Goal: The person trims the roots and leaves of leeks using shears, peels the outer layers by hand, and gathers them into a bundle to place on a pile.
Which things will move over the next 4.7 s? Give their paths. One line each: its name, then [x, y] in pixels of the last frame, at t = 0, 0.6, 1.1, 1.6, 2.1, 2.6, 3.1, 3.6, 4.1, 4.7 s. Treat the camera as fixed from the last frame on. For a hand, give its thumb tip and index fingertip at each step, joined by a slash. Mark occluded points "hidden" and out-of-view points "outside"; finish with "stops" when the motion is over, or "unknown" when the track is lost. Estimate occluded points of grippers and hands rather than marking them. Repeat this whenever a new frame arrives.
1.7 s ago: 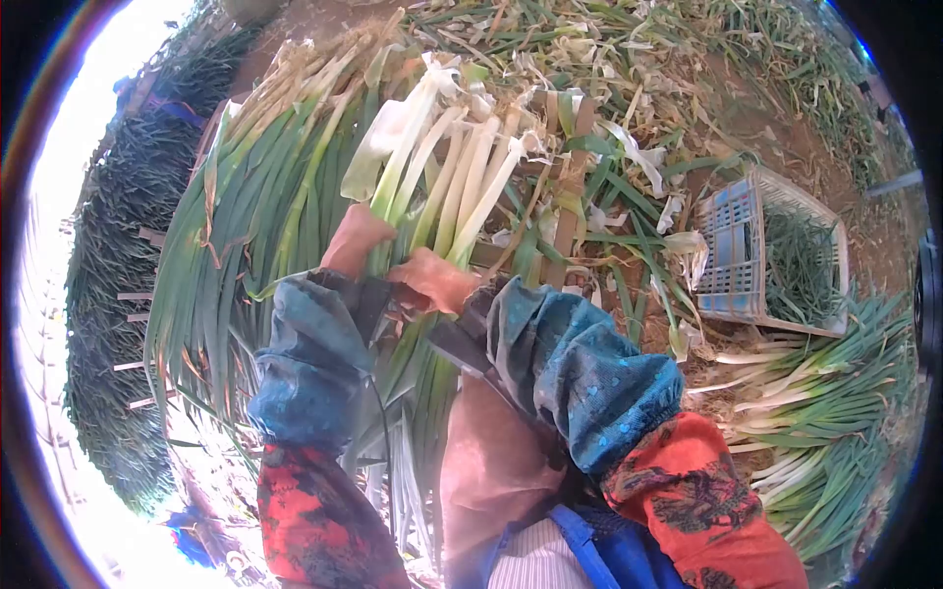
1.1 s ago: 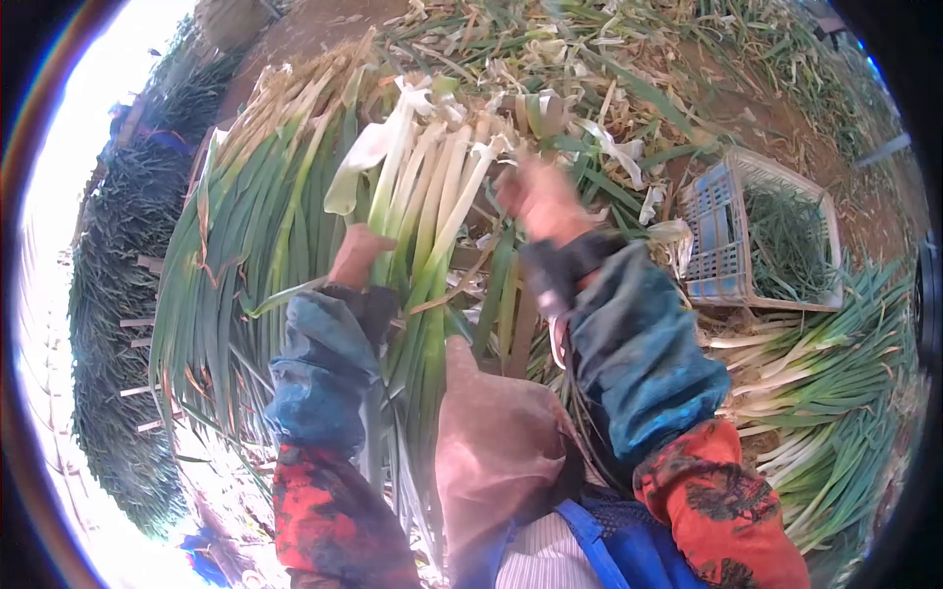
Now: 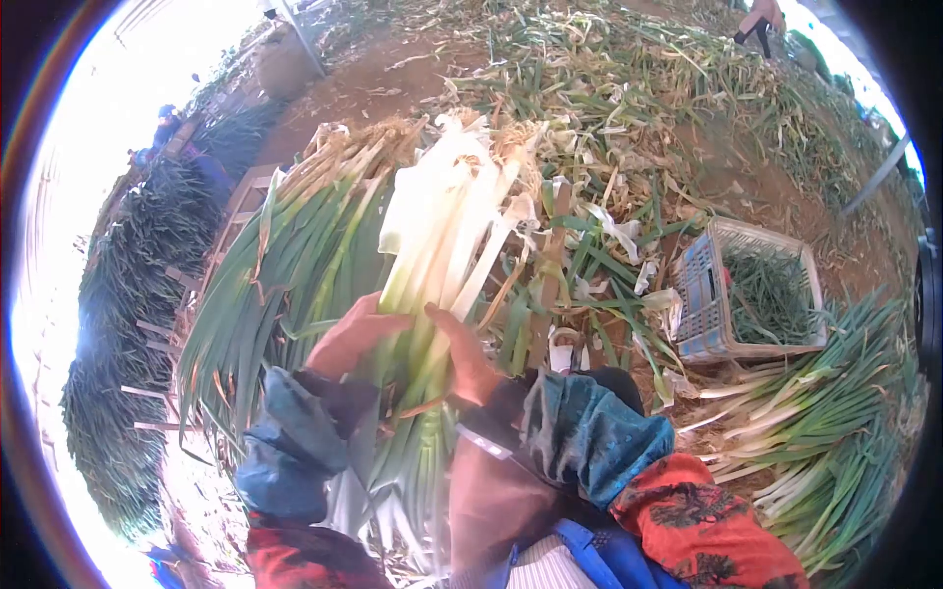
bunch of peeled leeks: [430, 294] [546, 421] [550, 401] [554, 392] [552, 390] [550, 394] [545, 410] [555, 400] [551, 397] [553, 388]
long leek leaf with white sheath: [395, 224] [444, 289] [468, 262] [467, 261] [473, 263] [576, 194] hidden hidden hidden hidden
left hand: [400, 320]/[399, 300] [510, 455]/[515, 416] [508, 442]/[510, 407] [511, 436]/[497, 417] [512, 437]/[495, 421] [513, 442]/[497, 425] [519, 435]/[503, 417] [523, 438]/[512, 419] [502, 435]/[499, 411] [506, 429]/[509, 404]
right hand: [432, 311]/[411, 313] [627, 412]/[616, 385] [606, 257]/[606, 246] [581, 285]/[577, 276] [562, 281]/[564, 245] [613, 124]/[612, 122] [476, 369]/[432, 345] [485, 283]/[485, 281] [681, 292]/[680, 241] [618, 308]/[628, 289]

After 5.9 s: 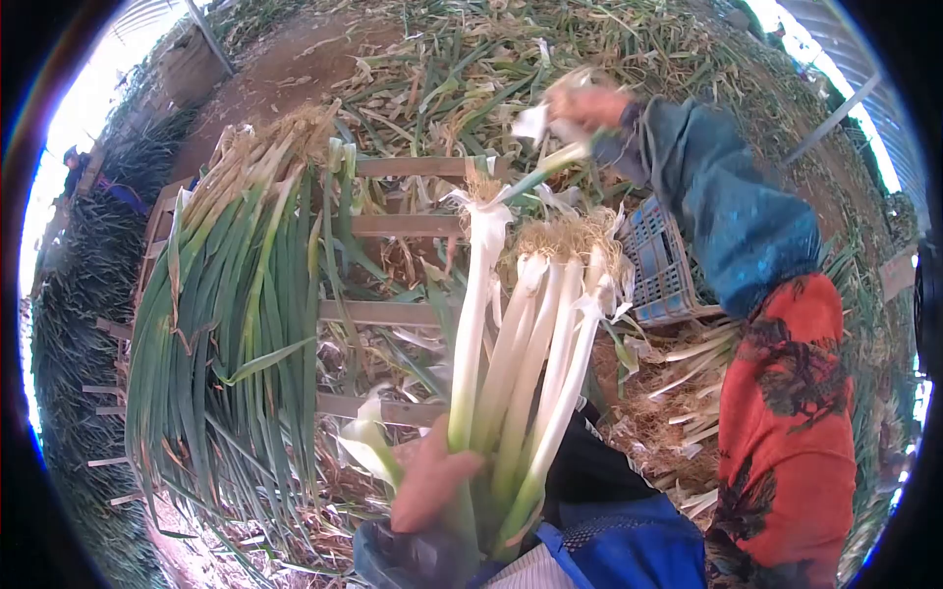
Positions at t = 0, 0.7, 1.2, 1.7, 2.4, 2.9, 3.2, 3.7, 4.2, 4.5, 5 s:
bunch of peeled leeks: [510, 398] [511, 413] [513, 419] [516, 414] [520, 426] [524, 432] [521, 429] [529, 428] [546, 425] [548, 409] [544, 413]
left hand: [474, 457]/[474, 421] [479, 472]/[480, 433] [478, 474]/[480, 434] [484, 473]/[489, 431] [487, 471]/[490, 433] [487, 479]/[493, 443] [482, 481]/[491, 446] [491, 482]/[499, 447] [553, 517]/[488, 433] [549, 493]/[489, 422] [530, 486]/[483, 414]
right hand: [554, 129]/[535, 123] [562, 109]/[566, 93] [504, 185]/[508, 181] [506, 232]/[502, 219] [525, 127]/[544, 131] [564, 244]/[577, 248] [622, 303]/[640, 258] [614, 223]/[618, 222] [606, 224]/[601, 212] [606, 159]/[610, 173] [600, 294]/[606, 258]

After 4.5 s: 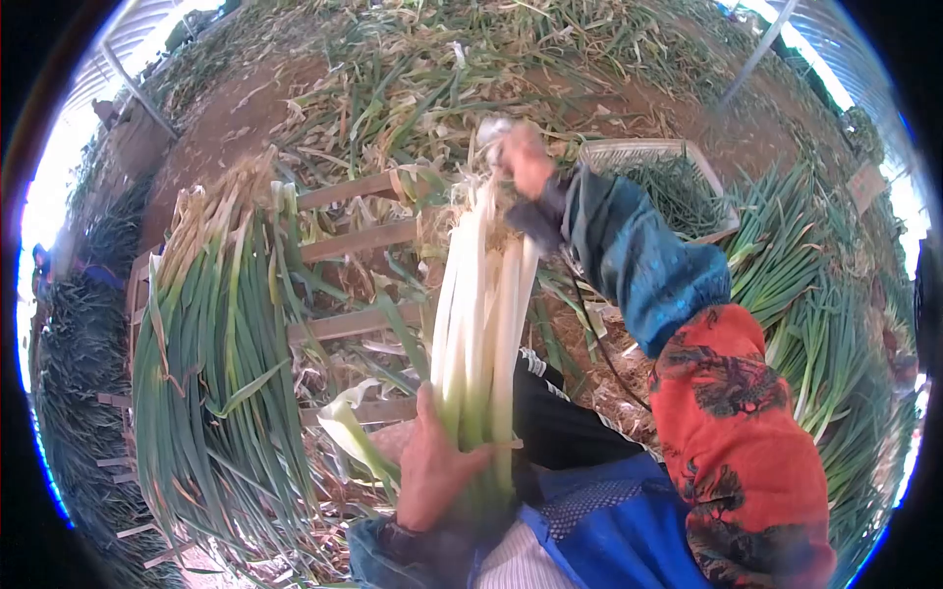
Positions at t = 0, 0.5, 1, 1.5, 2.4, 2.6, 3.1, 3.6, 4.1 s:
bunch of peeled leeks: [471, 368] [471, 373] [471, 361] [461, 371] [473, 370] [461, 373] [470, 382] [514, 413] [490, 402]
left hand: [491, 447]/[422, 389] [473, 444]/[417, 384] [475, 440]/[425, 379] [468, 443]/[414, 384] [464, 443]/[409, 389] [458, 441]/[406, 390] [467, 447]/[414, 392] [506, 453]/[469, 428] [727, 490]/[722, 469]
right hand: [497, 138]/[504, 150] [525, 262]/[523, 228] [506, 162]/[512, 154] [511, 154]/[522, 146] [514, 220]/[512, 209] [526, 143]/[536, 145] [500, 118]/[487, 87] [476, 378]/[465, 384] [470, 364]/[485, 351]

